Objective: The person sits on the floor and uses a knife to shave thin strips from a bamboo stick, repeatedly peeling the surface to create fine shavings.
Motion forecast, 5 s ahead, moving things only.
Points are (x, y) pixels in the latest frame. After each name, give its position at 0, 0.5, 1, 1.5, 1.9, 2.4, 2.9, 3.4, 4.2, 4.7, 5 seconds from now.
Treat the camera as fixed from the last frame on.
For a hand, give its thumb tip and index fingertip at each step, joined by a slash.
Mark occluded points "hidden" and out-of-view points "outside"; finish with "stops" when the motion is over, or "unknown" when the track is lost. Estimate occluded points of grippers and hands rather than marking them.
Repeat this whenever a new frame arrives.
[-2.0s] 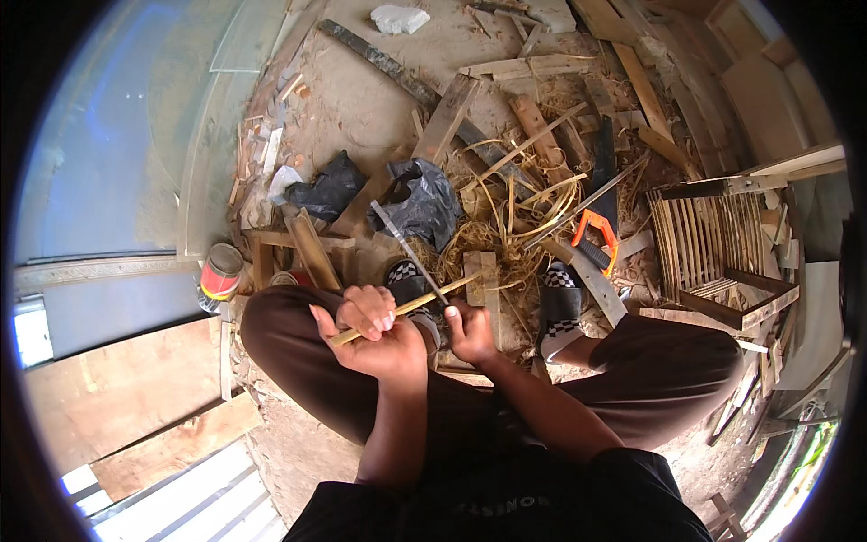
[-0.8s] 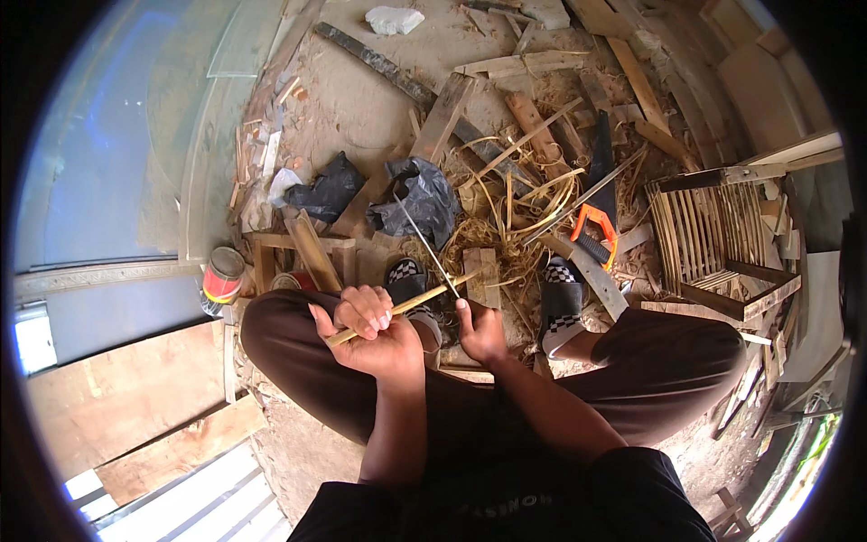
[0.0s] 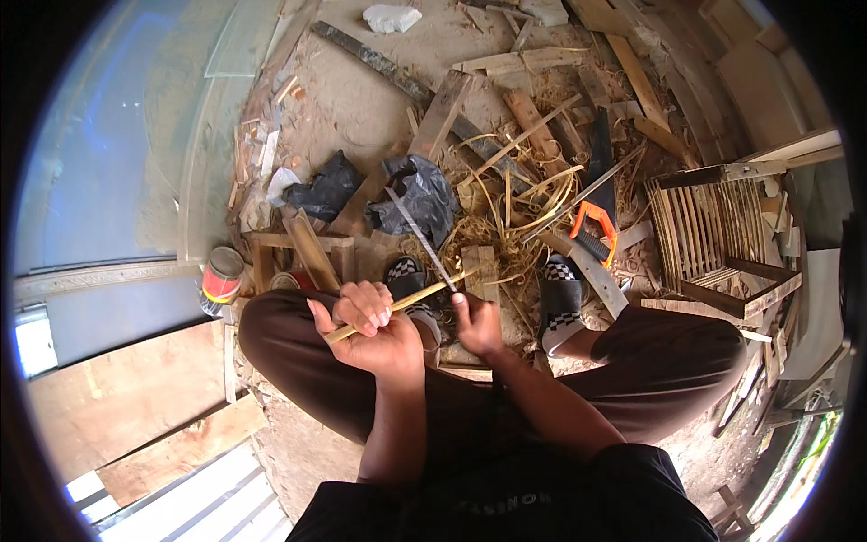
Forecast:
large knife with wooden handle: (432, 253) (452, 262) (461, 258) (476, 269) (489, 274) (494, 278) (494, 279) (481, 283) (474, 270) (474, 291) (474, 291)
thin yellow bamboo strip: (406, 302) (406, 301) (406, 301) (405, 302) (413, 299) (414, 293) (408, 294) (404, 301) (309, 172) (358, 150) (358, 144)
left hand: (308, 308)/(363, 340) (305, 305)/(362, 338) (308, 303)/(364, 337) (307, 304)/(362, 337) (309, 300)/(363, 335) (307, 300)/(362, 332) (301, 300)/(357, 332) (301, 302)/(356, 332) (136, 237)/(175, 229) (182, 200)/(203, 200) (186, 188)/(210, 179)
right hand: (456, 295)/(461, 311) (467, 290)/(471, 305) (473, 285)/(476, 302) (478, 286)/(483, 305) (487, 285)/(491, 304) (495, 291)/(499, 302) (494, 291)/(498, 304) (500, 292)/(503, 307) (489, 294)/(504, 285) (612, 110)/(590, 116) (569, 125)/(569, 125)

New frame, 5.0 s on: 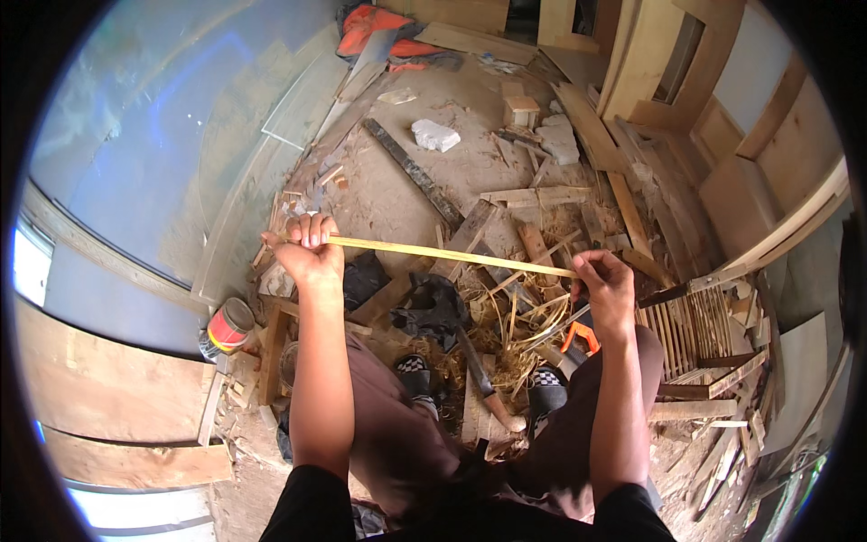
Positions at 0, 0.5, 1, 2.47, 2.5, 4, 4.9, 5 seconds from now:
large knife with wooden handle: (482, 379) (482, 379) (482, 379) (482, 379) (482, 379) (567, 314) (541, 340) (564, 319)
thin yellow bamboo strip: (433, 252) (467, 233) (477, 223) (512, 283) (507, 281) (601, 298) (570, 327) (573, 331)
left hand: (262, 232)/(297, 236) (360, 204)/(360, 200) (359, 199)/(360, 192) (456, 321)/(457, 327) (452, 320)/(452, 327) (548, 352)/(552, 357) (519, 402)/(526, 403) (495, 425)/(502, 427)
right hand: (576, 261)/(576, 260) (599, 256)/(600, 251) (601, 258)/(598, 253) (505, 313)/(505, 331) (495, 333)/(503, 347) (598, 356)/(594, 326) (584, 377)/(573, 349) (594, 370)/(585, 340)

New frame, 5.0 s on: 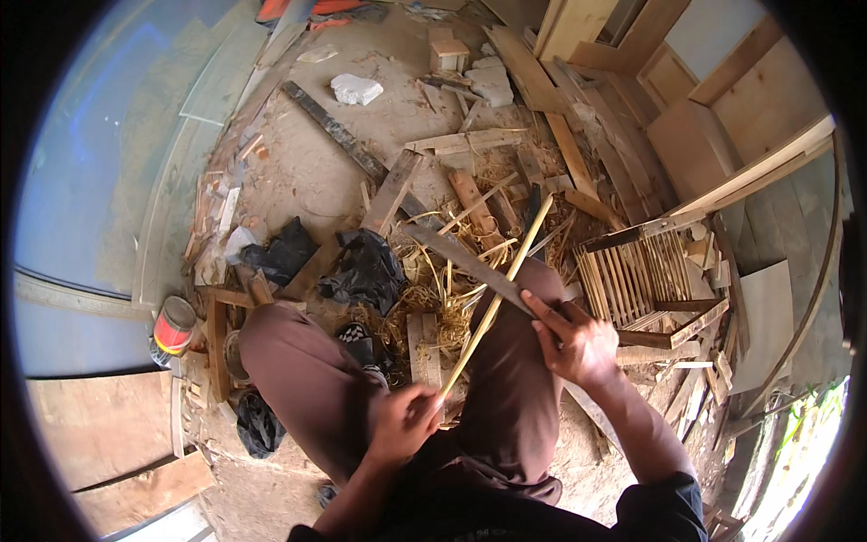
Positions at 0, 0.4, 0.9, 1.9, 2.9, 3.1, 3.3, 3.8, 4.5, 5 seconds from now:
large knife with wooden handle: (493, 279) (510, 251) (384, 235) (446, 234) (571, 229) (569, 232) (568, 229) (600, 233) (593, 233) (577, 234)
thin yellow bamboo strip: (499, 301) (486, 265) (398, 231) (441, 245) (467, 233) (477, 236) (482, 221) (473, 234) stops
thin bamboo strip with grey outer skin: (525, 262) (525, 262) (525, 262) (525, 262) (525, 262) (525, 262) (525, 262) (529, 256) (528, 252) (481, 247)
left hand: (436, 399)/(444, 399) (437, 383)/(448, 376) (392, 283)/(403, 282) (408, 315)/(418, 323) (422, 280)/(420, 271) (441, 267)/(440, 262) (458, 243)/(455, 237) (461, 311)/(455, 301) (462, 279)/(457, 270) (334, 209)/(326, 201)
right hand: (538, 329)/(522, 298) (558, 318)/(549, 281) (454, 277)/(422, 248) (495, 252)/(486, 230) (581, 229)/(568, 237) (580, 229)/(568, 236) (581, 226)/(568, 232) (607, 232)/(596, 239) (598, 236)/(588, 245) (583, 232)/(574, 238)

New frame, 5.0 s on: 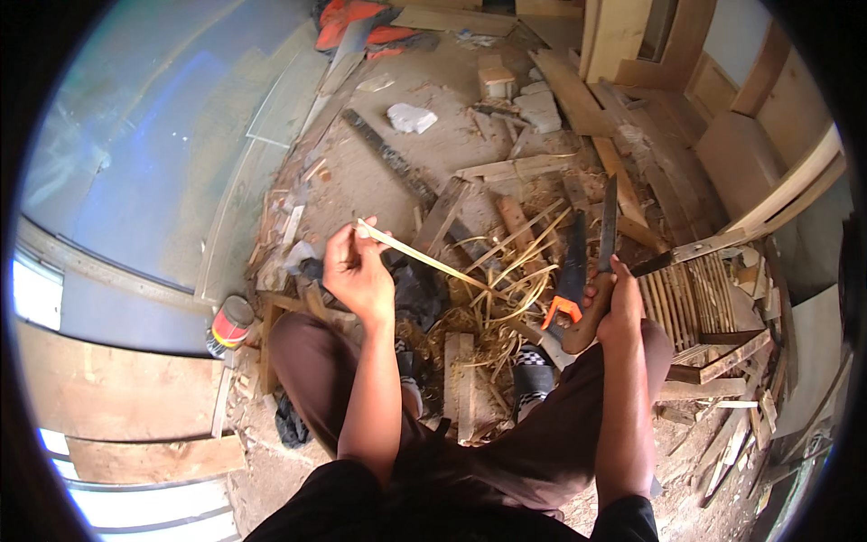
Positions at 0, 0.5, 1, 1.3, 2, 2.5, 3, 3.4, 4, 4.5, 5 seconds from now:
large knife with wooden handle: (607, 260) (562, 252) (531, 253) (514, 254) (477, 310) (433, 350) (428, 349) (424, 348) (440, 360) (444, 341) (431, 347)
thin bamboo strip with grey outer skin: (431, 262) (359, 334) (332, 338) (295, 341) (252, 333) (311, 312) (351, 317) (354, 320) (332, 326) (313, 343) (327, 342)
left hand: (364, 229)/(359, 223) (329, 290)/(323, 282) (322, 312)/(317, 302) (325, 329)/(325, 314) (306, 338)/(343, 353) (312, 333)/(345, 361) (309, 337)/(344, 361) (300, 342)/(338, 358) (316, 337)/(353, 371) (322, 325)/(350, 361) (315, 328)/(344, 361)
right hand: (611, 258)/(604, 264) (568, 245)/(561, 253) (539, 246)/(531, 245) (519, 244)/(513, 247) (491, 322)/(481, 340) (444, 382)/(442, 386) (441, 385)/(434, 383) (435, 383)/(430, 388) (449, 390)/(441, 399) (449, 374)/(437, 386) (441, 375)/(440, 394)

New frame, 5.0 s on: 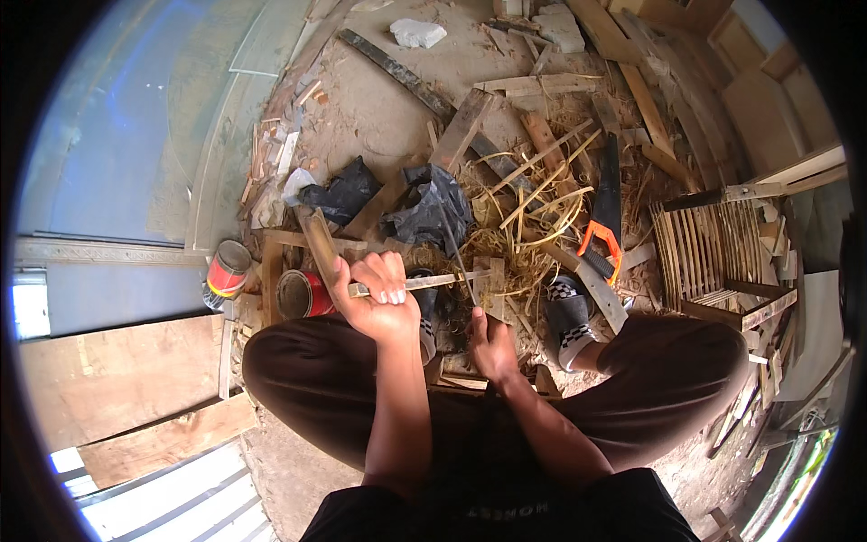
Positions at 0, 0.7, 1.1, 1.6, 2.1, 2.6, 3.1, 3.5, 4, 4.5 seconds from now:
large knife with wooden handle: (465, 275) (475, 240) (477, 259) (479, 264) (475, 274) (480, 283) (446, 277) (423, 252) (428, 251) (435, 252)
thin bamboo strip with grey outer skin: (419, 283) (428, 277) (443, 276) (457, 276) (456, 276) (456, 276) (410, 271) (432, 283) (444, 287) (459, 286)
left hand: (333, 261)/(374, 301) (349, 250)/(391, 293) (371, 244)/(411, 286) (392, 247)/(432, 294) (379, 247)/(422, 291) (373, 253)/(418, 296) (326, 250)/(359, 278) (348, 260)/(392, 295) (361, 271)/(408, 309) (376, 270)/(423, 310)
right hand: (479, 307)/(475, 329) (488, 300)/(479, 320) (492, 300)/(486, 329) (490, 303)/(484, 329) (486, 303)/(481, 321) (488, 303)/(482, 326) (468, 319)/(467, 325) (457, 309)/(457, 315) (461, 306)/(461, 313) (469, 303)/(469, 311)

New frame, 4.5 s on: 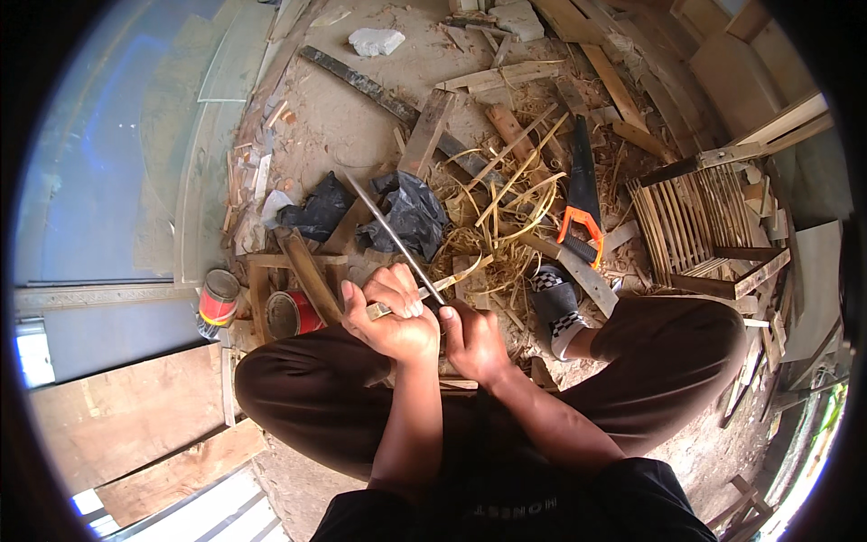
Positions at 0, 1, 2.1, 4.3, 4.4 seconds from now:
large knife with wooden handle: (409, 257) (431, 247) (444, 256) (461, 294) (487, 304)
thin bamboo strip with grey outer skin: (427, 290) (428, 280) (402, 281) stops
left hand: (342, 284)/(394, 318) (346, 272)/(398, 305) (337, 257)/(386, 293) (327, 267)/(373, 298) (322, 267)/(367, 297)
right hand: (448, 304)/(451, 312) (459, 294)/(459, 308) (468, 300)/(469, 323) (481, 321)/(481, 332) (487, 321)/(488, 331)

